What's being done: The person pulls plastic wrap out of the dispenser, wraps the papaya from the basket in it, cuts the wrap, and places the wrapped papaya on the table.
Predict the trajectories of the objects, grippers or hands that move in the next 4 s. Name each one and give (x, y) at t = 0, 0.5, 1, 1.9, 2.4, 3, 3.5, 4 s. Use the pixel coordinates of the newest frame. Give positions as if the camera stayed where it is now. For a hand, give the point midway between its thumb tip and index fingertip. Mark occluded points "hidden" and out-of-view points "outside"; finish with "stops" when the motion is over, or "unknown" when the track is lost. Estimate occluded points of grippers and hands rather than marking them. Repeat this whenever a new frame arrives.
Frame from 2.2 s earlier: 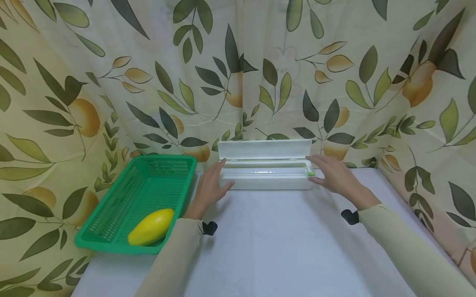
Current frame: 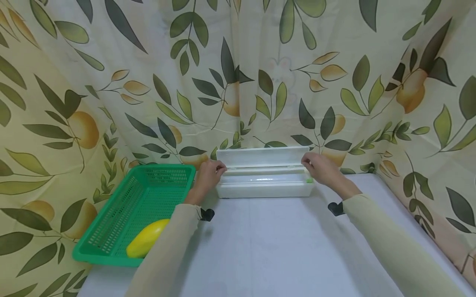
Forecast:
clear plastic wrap sheet: (264, 172) (264, 169) (264, 166) (265, 164) (266, 161) (266, 158) (268, 155) (270, 155)
left hand: (235, 169) (233, 164) (231, 158) (228, 150) (226, 145) (222, 137) (219, 132) (218, 131)
right hand: (311, 164) (314, 159) (317, 154) (323, 147) (327, 142) (333, 133) (340, 129) (346, 130)

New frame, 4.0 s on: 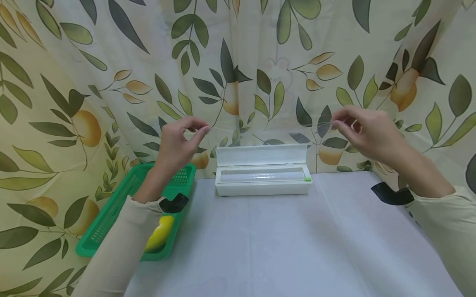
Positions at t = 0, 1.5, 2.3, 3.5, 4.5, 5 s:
clear plastic wrap sheet: (268, 151) (268, 207) (267, 226) (267, 235) stops
left hand: (218, 128) (217, 236) (226, 269) (233, 263) (225, 250) (185, 205)
right hand: (340, 126) (343, 235) (335, 259) (324, 267) stops

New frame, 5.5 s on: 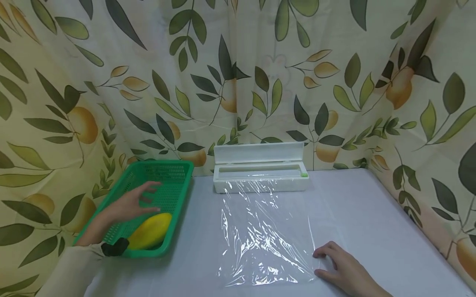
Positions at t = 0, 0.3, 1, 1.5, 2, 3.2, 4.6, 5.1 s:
yellow papaya: (150, 231) (150, 231) (151, 231) (151, 227) (149, 208) (179, 181) (263, 221) (263, 220)
left hand: (170, 197) (171, 213) (170, 224) (171, 216) (164, 196) (188, 171) (283, 220) (283, 220)

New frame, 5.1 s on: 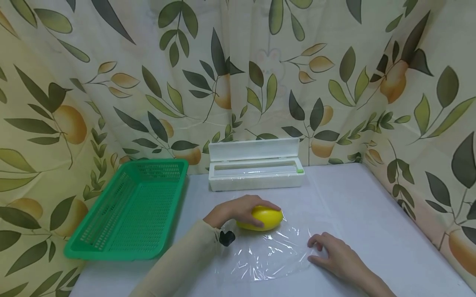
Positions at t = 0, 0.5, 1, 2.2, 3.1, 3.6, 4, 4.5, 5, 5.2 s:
clear plastic wrap sheet: (263, 232) (263, 232) (263, 232) (261, 231) (261, 215) (260, 206) (259, 205) (258, 201) stops
left hand: (280, 218) (278, 215) (258, 223) (226, 278) (222, 219) (224, 201) (223, 199) (226, 192) (227, 195) (227, 199)
right hand: (316, 253) (316, 254) (317, 254) (322, 264) (318, 219) (314, 203) (312, 200) (306, 194) (302, 196) (301, 199)

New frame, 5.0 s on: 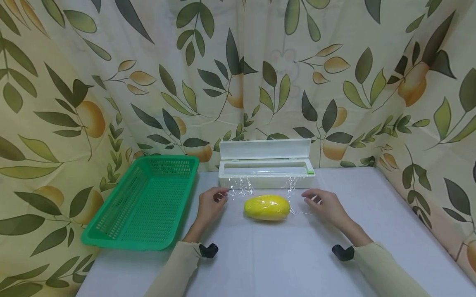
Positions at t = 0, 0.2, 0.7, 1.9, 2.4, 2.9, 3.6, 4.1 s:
yellow papaya: (267, 208) (267, 208) (267, 208) (267, 208) (267, 208) (271, 219) (272, 211) (270, 206)
left hand: (236, 193) (236, 197) (238, 205) (238, 203) (246, 204) (273, 217) (271, 209) (272, 202)
right hand: (312, 198) (311, 201) (309, 206) (313, 203) (306, 206) (289, 217) (287, 206) (286, 199)

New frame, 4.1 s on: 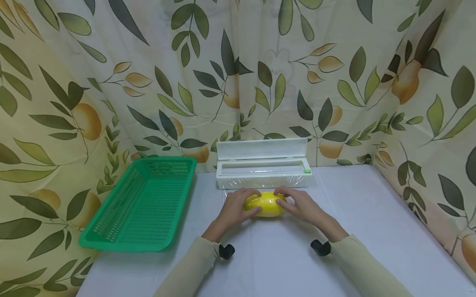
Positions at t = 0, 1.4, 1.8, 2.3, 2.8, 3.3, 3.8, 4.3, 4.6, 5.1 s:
yellow papaya: (266, 205) (265, 195) (265, 194) (266, 192) (264, 191) (264, 190) (264, 191) (264, 192) (264, 192) (268, 196)
left hand: (269, 201) (269, 191) (268, 191) (270, 193) (269, 190) (269, 189) (269, 190) (269, 189) (271, 185) (279, 173)
right hand: (284, 198) (280, 192) (280, 192) (280, 190) (280, 187) (281, 185) (306, 171) (312, 170) stops

